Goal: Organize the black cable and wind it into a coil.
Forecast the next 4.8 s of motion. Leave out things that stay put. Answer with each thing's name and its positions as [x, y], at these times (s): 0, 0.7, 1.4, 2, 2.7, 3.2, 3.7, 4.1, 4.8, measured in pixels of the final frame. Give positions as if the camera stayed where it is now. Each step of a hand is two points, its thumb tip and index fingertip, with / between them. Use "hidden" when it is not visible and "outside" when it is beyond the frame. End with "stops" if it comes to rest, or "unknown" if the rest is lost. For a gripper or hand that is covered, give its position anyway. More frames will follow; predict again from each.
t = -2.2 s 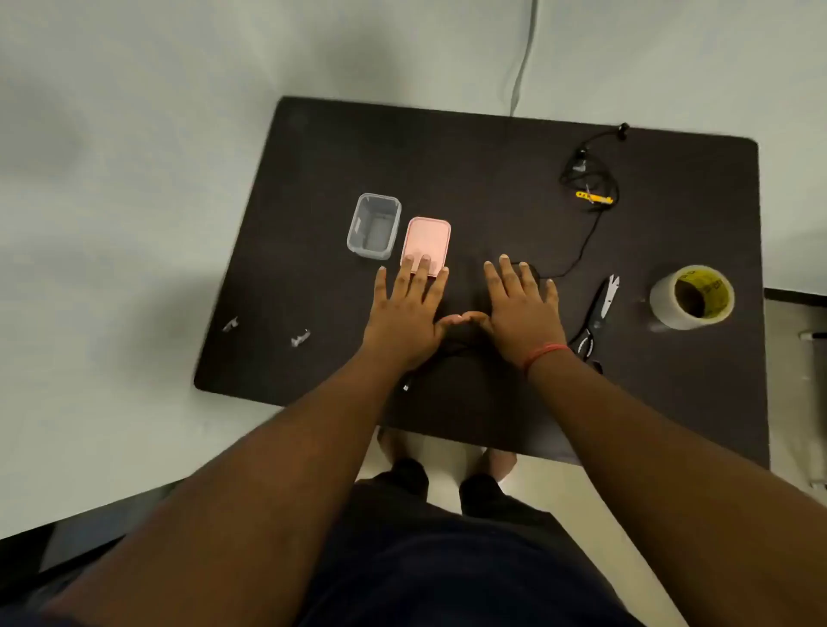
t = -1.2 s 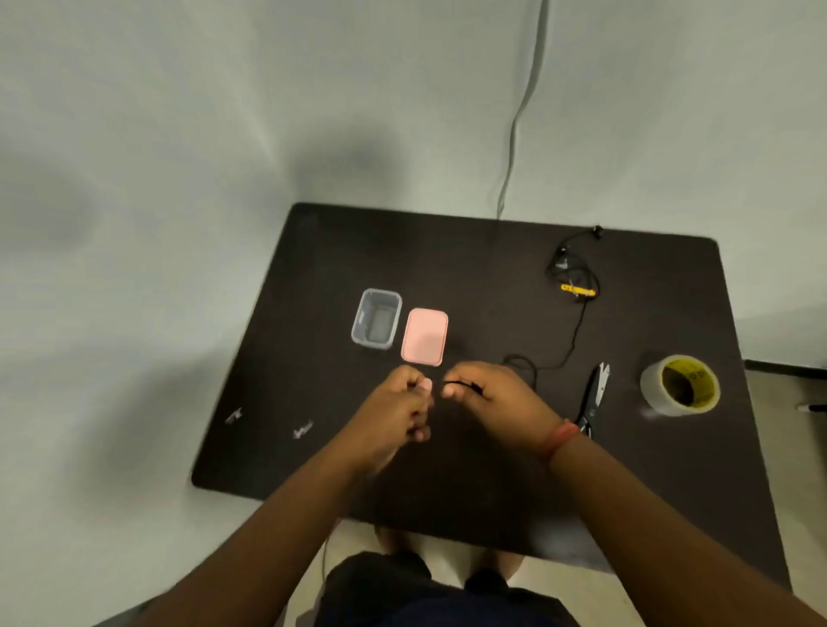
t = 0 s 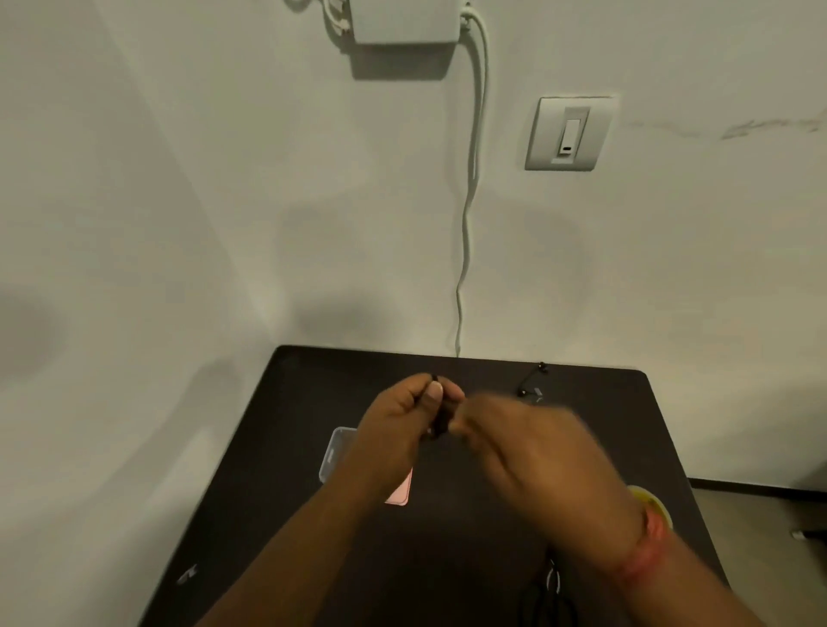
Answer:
black cable with yellow tag: [442, 411] [450, 422] [457, 419] [452, 404] [420, 351] [459, 420] [433, 362] [466, 426] [443, 418]
left hand: [440, 382]/[462, 401] [449, 392]/[474, 420] [449, 386]/[483, 407] [455, 369]/[482, 392] [401, 314]/[437, 320] [451, 391]/[489, 415] [421, 329]/[454, 343] [456, 406]/[497, 430] [437, 401]/[461, 398]
right hand: [456, 428]/[457, 437] [457, 359]/[455, 366] [462, 339]/[456, 347] [460, 379]/[466, 386] [419, 464]/[418, 465] [468, 359]/[472, 367] [439, 439]/[442, 435] [477, 378]/[475, 391] [451, 457]/[441, 445]

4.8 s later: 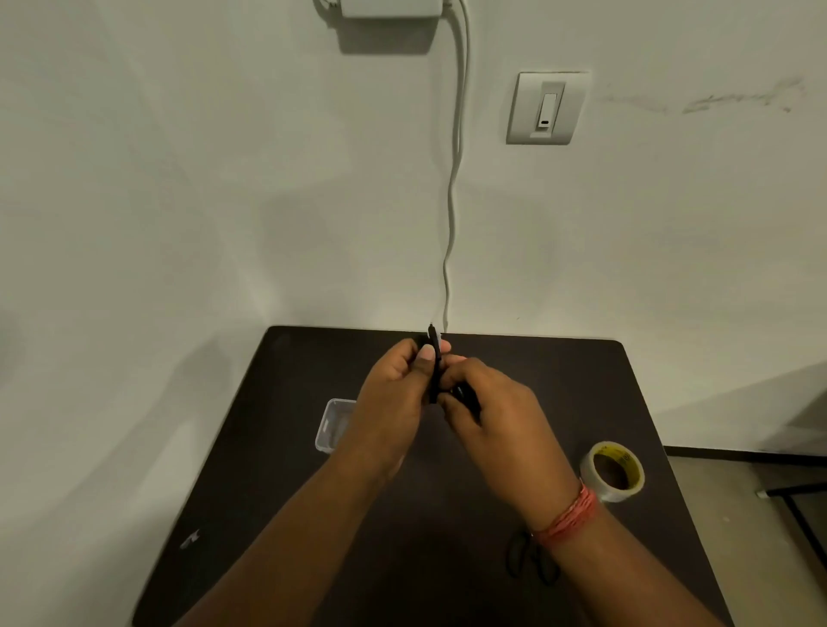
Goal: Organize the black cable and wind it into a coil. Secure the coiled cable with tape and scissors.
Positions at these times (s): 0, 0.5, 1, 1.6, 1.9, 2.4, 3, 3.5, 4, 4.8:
black cable with yellow tag: [434, 368] [444, 425] [423, 506] [437, 522] [456, 488] [424, 452] [409, 454] [401, 446] [411, 452] [402, 454]
roll of clear tape: [611, 471] [611, 471] [611, 471] [623, 458] [571, 455] [507, 474] [457, 481] [446, 474] [462, 473] [455, 463]
black-handled scissors: [534, 546] [534, 546] [534, 546] [534, 546] [534, 546] [534, 546] [534, 546] [534, 546] [534, 546] [544, 483]
left hand: [428, 348]/[451, 346] [439, 406]/[457, 432] [417, 479]/[438, 494] [426, 488]/[447, 511] [463, 468]/[469, 493] [445, 450]/[431, 440] [430, 468]/[424, 455] [421, 465]/[419, 450] [424, 469]/[427, 454] [420, 462]/[416, 452]
right hand: [442, 396]/[433, 384] [444, 434]/[459, 427] [550, 510]/[554, 512] [600, 477]/[595, 470] [547, 472]/[545, 476] [481, 472]/[478, 488] [451, 478]/[451, 489] [447, 468]/[444, 474] [467, 467]/[454, 467] [518, 543]/[536, 528]

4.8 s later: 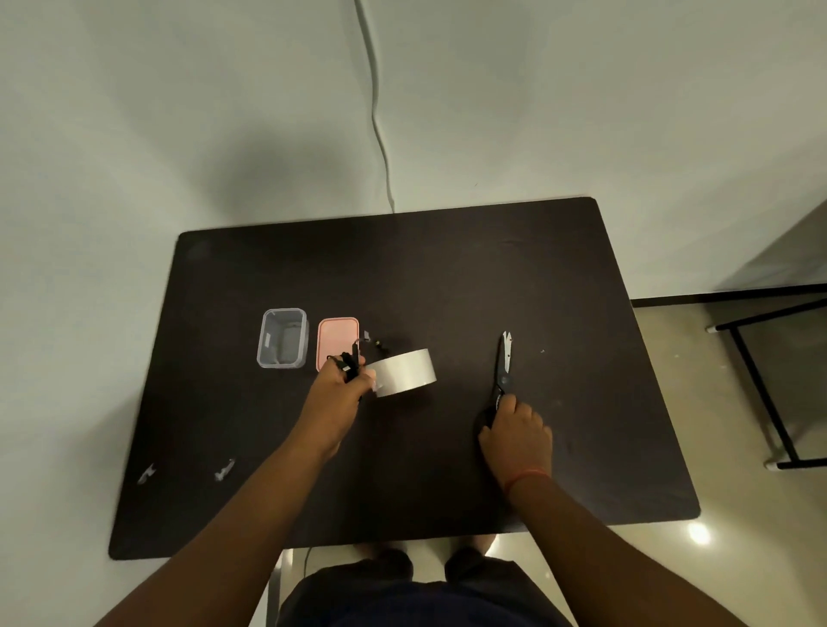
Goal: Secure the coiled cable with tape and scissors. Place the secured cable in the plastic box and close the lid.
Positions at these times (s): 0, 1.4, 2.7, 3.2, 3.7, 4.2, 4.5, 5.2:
black cable with yellow tag: [350, 363] [353, 355] [360, 354] [360, 365] [353, 372] [349, 376] [352, 378] [354, 398]
roll of clear tape: [403, 372] [402, 362] [424, 350] [424, 350] [424, 350] [436, 358] [472, 347] [456, 349]
black-handled scissors: [503, 385] [401, 435] [444, 437] [517, 367] [506, 354] [498, 362] stops
left hand: [370, 370]/[367, 358] [372, 367]/[370, 357] [378, 366]/[374, 354] [375, 377]/[371, 365] [369, 385]/[368, 373] [365, 391]/[367, 377] [367, 393]/[367, 380] [371, 422]/[380, 396]
right hand: [485, 426]/[502, 409] [419, 469]/[410, 453] [473, 480]/[464, 464] [524, 398]/[530, 389] [506, 376]/[514, 367] [452, 359]/[445, 345] [478, 367]/[481, 360] [381, 348]/[370, 321]

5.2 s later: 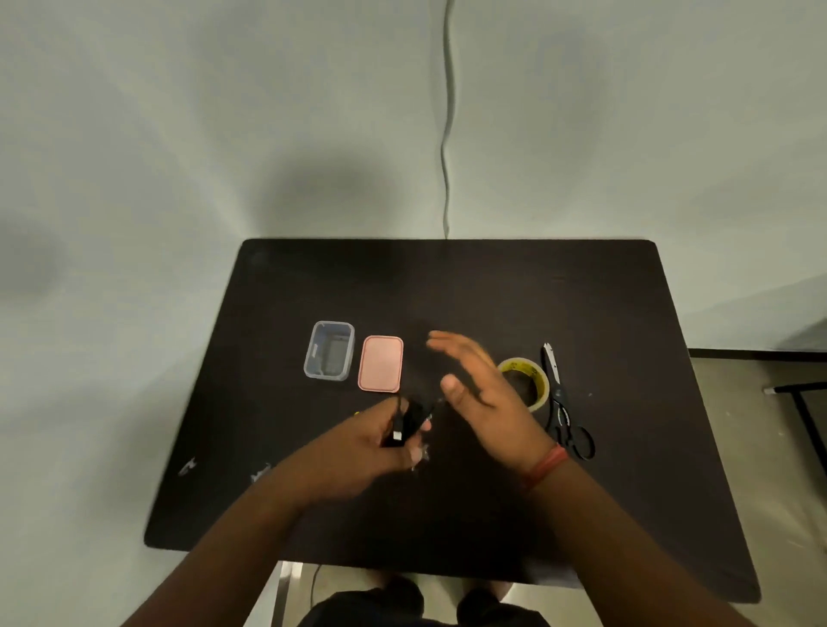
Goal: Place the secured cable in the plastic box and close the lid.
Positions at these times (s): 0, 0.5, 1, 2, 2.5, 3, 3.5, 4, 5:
black cable with yellow tag: [406, 421] [350, 344] [366, 345] [390, 348] [402, 352] [398, 359] [406, 379] [409, 406] [424, 379]
left hand: [420, 448]/[431, 423] [357, 350]/[366, 323] [391, 357]/[389, 338] [405, 359]/[417, 345] [409, 364]/[413, 371] [407, 391]/[418, 388] [433, 422]/[438, 406] [428, 413]/[442, 442] [398, 356]/[430, 371]
right hand: [438, 375]/[427, 347] [383, 372]/[365, 383] [383, 400]/[383, 391] [431, 360]/[416, 370] [434, 360]/[423, 372] [429, 374]/[408, 387] [432, 385]/[427, 405] [436, 392]/[435, 433] [444, 377]/[409, 380]

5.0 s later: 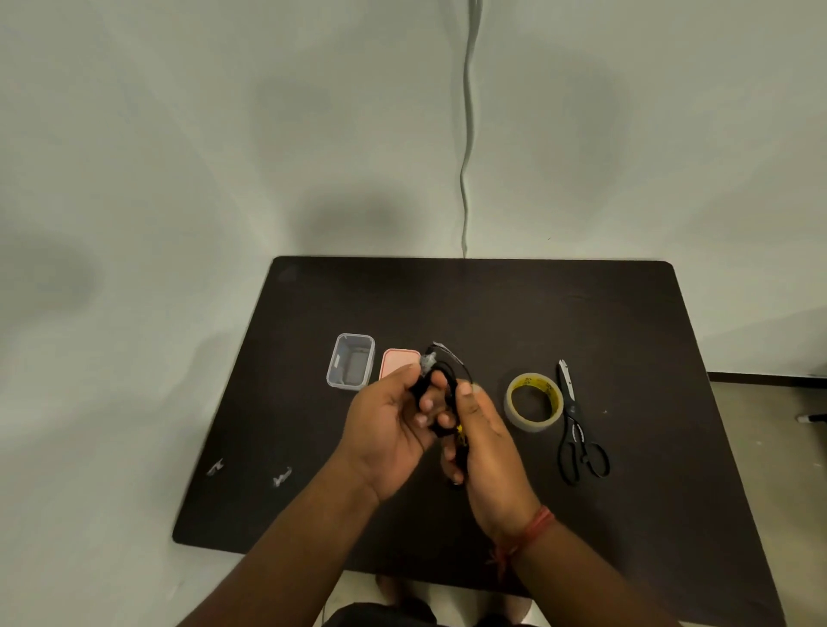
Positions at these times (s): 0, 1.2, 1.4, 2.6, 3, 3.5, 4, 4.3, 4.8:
black cable with yellow tag: [443, 388] [347, 355] [336, 340] hidden [361, 354] [366, 362] [369, 369] [363, 371] hidden
pink lid: [398, 366] [398, 366] [398, 366] [398, 366] [398, 366] [398, 366] [398, 366] [391, 365] [358, 346]
left hand: [419, 366]/[449, 380] [327, 342]/[331, 344] [320, 334]/[323, 332] [348, 352]/[347, 346] [361, 357]/[362, 346] [365, 374]/[364, 360] [358, 373]/[361, 345] [347, 365]/[354, 358] [344, 356]/[351, 357]
right hand: [462, 386]/[429, 389] [361, 332]/[356, 337] [352, 320]/[345, 324] [353, 368]/[360, 336] [360, 365]/[367, 348] [367, 372]/[370, 354] [424, 375]/[430, 376] [419, 369]/[418, 369] [350, 363]/[353, 353]

